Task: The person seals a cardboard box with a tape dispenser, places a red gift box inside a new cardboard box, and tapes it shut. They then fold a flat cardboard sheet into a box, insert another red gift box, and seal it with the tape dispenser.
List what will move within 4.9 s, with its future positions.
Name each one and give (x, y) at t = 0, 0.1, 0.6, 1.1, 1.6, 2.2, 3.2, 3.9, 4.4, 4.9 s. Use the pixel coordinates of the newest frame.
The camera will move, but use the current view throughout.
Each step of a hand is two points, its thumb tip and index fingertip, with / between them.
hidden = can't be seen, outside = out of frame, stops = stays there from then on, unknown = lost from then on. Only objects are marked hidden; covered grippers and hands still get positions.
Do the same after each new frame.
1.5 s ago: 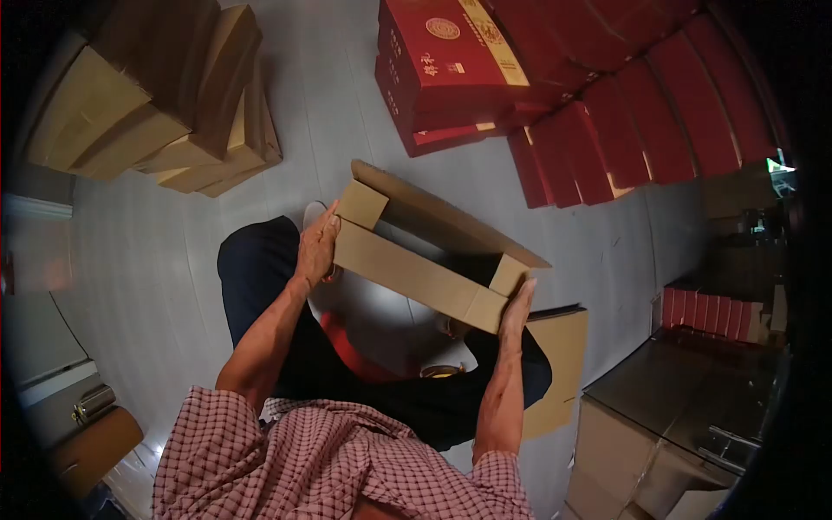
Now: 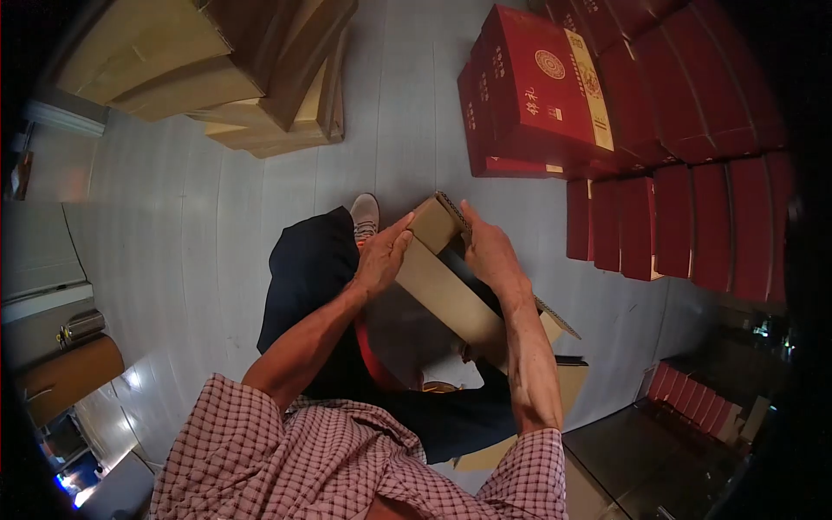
brown cardboard box: (468, 286) (469, 285) (479, 299) (479, 296) (495, 303) (529, 333) (532, 344) (493, 307) (514, 321) (476, 325)
yellow tape dispenser: (439, 387) (439, 387) (439, 387) (439, 387) hidden hidden hidden hidden (509, 426) (489, 293)
left hand: (408, 233)/(409, 214) (409, 231)/(410, 211) (409, 234)/(410, 214) (409, 232)/(411, 213) (415, 228)/(414, 213) (420, 224)/(426, 212) (407, 220)/(407, 229) (405, 207)/(404, 209) (414, 219)/(407, 223) (416, 220)/(413, 225)
right hand: (474, 239)/(465, 205) (477, 237)/(467, 205) (463, 254)/(460, 214) (441, 236)/(464, 213) (439, 236)/(466, 213) (413, 297)/(458, 227) (476, 301)/(503, 258) (448, 395)/(446, 403) (520, 403)/(510, 400) (507, 303)/(506, 302)

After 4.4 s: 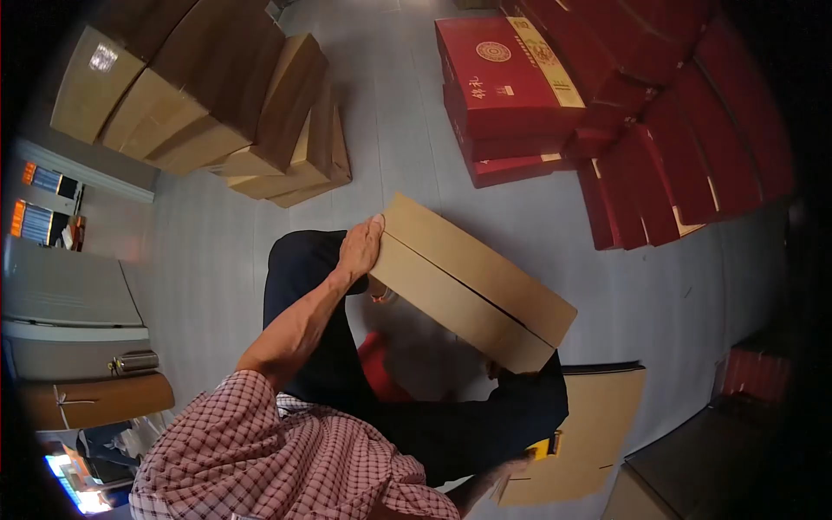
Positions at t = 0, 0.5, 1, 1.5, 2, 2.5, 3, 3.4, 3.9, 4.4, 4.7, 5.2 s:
brown cardboard box: (465, 286) (383, 273) (335, 268) (294, 276) (333, 286) (356, 288) (358, 282) (374, 282) (372, 277) (391, 278) (406, 280) (430, 280)
yellow tape dispenser: (541, 447) (434, 257) (391, 230) (377, 226) (385, 228) (337, 212) (332, 213) (335, 213) (340, 211) (348, 210) (353, 208) (365, 213)
left hand: (378, 217)/(383, 227) (373, 215)/(382, 225) (370, 214)/(382, 209) (369, 245)/(361, 216) (369, 215)/(376, 222) (372, 216)/(379, 222) (395, 222)/(394, 234) (402, 221)/(401, 241) (395, 206)/(393, 208) (372, 197)/(378, 182) (398, 183)/(411, 185) (409, 185)/(419, 190)
right hand: (554, 419)/(546, 419) (437, 259)/(459, 270) (400, 221)/(410, 234) (393, 218)/(398, 223) (394, 226)/(403, 228) (352, 188)/(364, 207) (355, 187)/(365, 202) (361, 185)/(371, 206) (361, 187)/(371, 203) (359, 189)/(377, 208) (358, 188)/(380, 213) (364, 199)/(385, 216)

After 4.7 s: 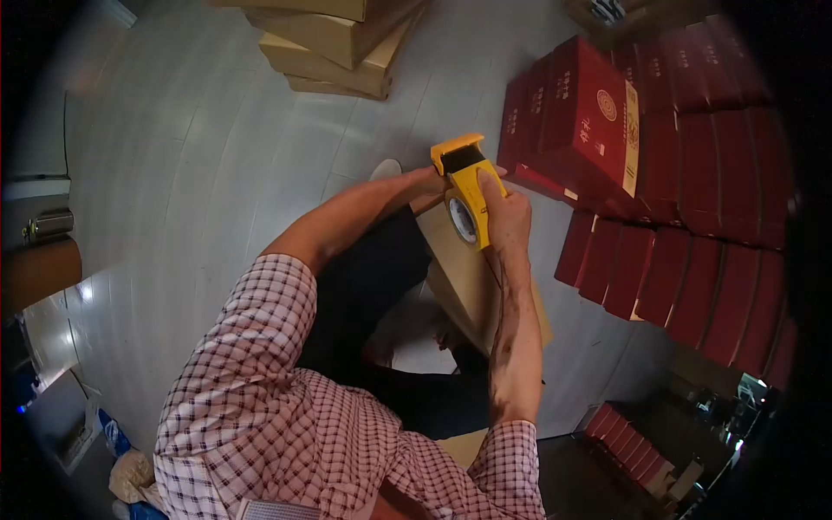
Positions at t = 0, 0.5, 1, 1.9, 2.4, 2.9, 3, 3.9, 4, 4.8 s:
brown cardboard box: (478, 279) (483, 278) (499, 282) (502, 272) (505, 277) (517, 295) (516, 295) (539, 327) (544, 334) (552, 347)
yellow tape dispenser: (469, 190) (470, 196) (487, 213) (525, 323) (532, 331) (541, 331) (544, 335) (552, 403) (549, 400) (530, 374)
left hand: (490, 170)/(495, 176) (483, 167)/(488, 176) (481, 183)/(486, 190) (498, 199)/(494, 198) (493, 193)/(488, 192) (497, 191)/(491, 191) (498, 197)/(492, 186) (562, 337)/(552, 329) (562, 342)/(552, 329) (527, 352)/(553, 327)
right hand: (485, 174)/(476, 199) (485, 188)/(485, 209) (504, 213)/(498, 230) (532, 331)/(532, 340) (539, 335)/(546, 350) (546, 335)/(547, 345) (550, 337)/(551, 347) (555, 408)/(554, 411) (553, 404)/(551, 409) (536, 375)/(530, 378)

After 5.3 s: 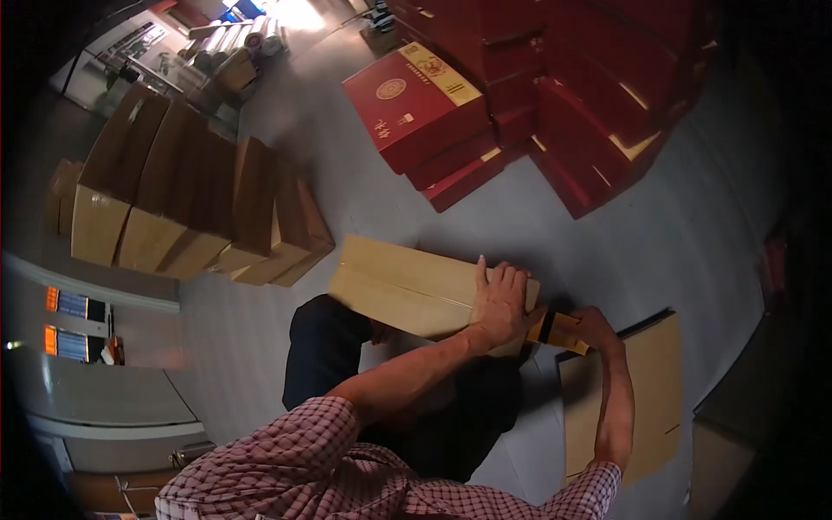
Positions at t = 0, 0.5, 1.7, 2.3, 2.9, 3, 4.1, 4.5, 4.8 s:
brown cardboard box: (429, 292) (431, 296) (363, 258) (358, 256) (453, 266) (445, 267) (460, 301) stops
yellow tape dispenser: (559, 330) (547, 327) (321, 240) (317, 238) (359, 235) (374, 248) (373, 260) stops
red gift box with gold band: (411, 101) (411, 101) (411, 101) (411, 101) (411, 101) (411, 101) (411, 101) (393, 114) (376, 140)
left hand: (541, 308)/(525, 271) (501, 283)/(479, 246) (272, 231)/(284, 218) (324, 270)/(288, 225) (353, 236)/(359, 234) (371, 254)/(377, 256) (348, 232)/(347, 234) (331, 159)/(357, 159) (294, 181)/(320, 178)
right hand: (559, 331)/(566, 331) (550, 330)/(550, 323) (316, 235)/(351, 234) (315, 207)/(342, 184) (350, 237)/(360, 250) (327, 237)/(335, 254) (387, 174)/(400, 180) (426, 124)/(453, 119) (430, 104)/(449, 102)

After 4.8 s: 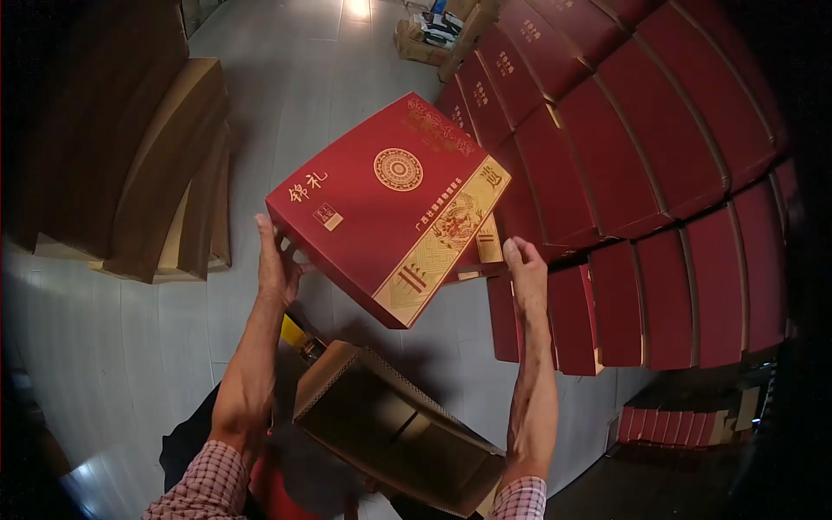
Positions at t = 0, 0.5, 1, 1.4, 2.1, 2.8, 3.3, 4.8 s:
red gift box with gold band: (390, 205) (396, 212) (520, 263) (497, 432) (434, 406) (396, 420) stops
left hand: (260, 214)/(286, 210) (288, 196)/(314, 195) (255, 192)/(323, 180) (339, 372)/(397, 359) (378, 343)/(384, 332) (317, 339)/(327, 340) (327, 362)/(337, 362) (345, 382)/(352, 363)
right hand: (506, 242)/(511, 240) (493, 181)/(503, 195) (694, 411)/(679, 369) outside/(545, 509) (510, 485)/(504, 466) (405, 465)/(421, 463) (309, 402)/(315, 386) (383, 487)/(404, 481)

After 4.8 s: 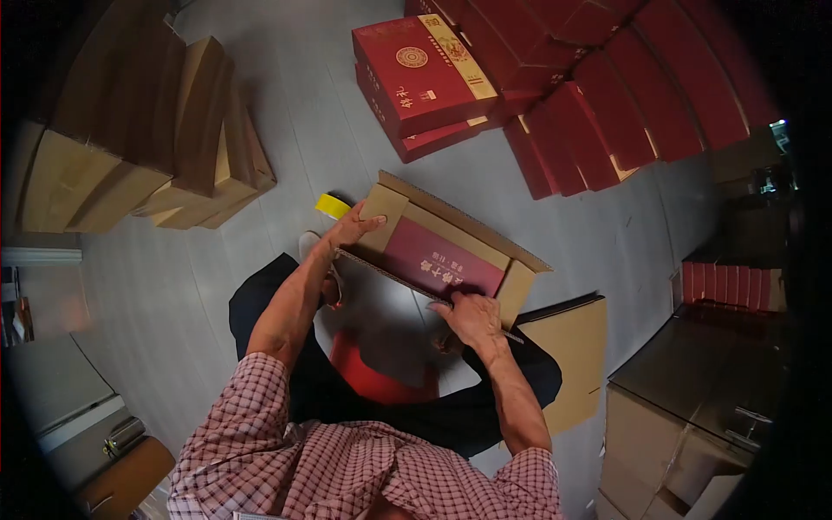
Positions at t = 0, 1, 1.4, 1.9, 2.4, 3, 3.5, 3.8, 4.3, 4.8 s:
brown cardboard box: (439, 260) (440, 247) (442, 250) (420, 255) (420, 248) (406, 247) (410, 251) (404, 250) (398, 239) (393, 248)
left hand: (382, 217)/(386, 204) (368, 229)/(366, 211) (368, 229)/(362, 212) (371, 228)/(359, 208) (368, 226)/(357, 208) (365, 223)/(358, 207) (367, 222)/(359, 209) (363, 217)/(362, 211) (366, 214)/(366, 204) (374, 236)/(364, 221)
right hand: (434, 306)/(456, 304) (481, 266)/(501, 252) (580, 268)/(567, 267) (374, 187)/(393, 188) (367, 192)/(390, 178) (369, 267)/(368, 193) (372, 258)/(367, 198) (364, 257)/(364, 200) (320, 177)/(338, 169) (301, 195)/(320, 198)

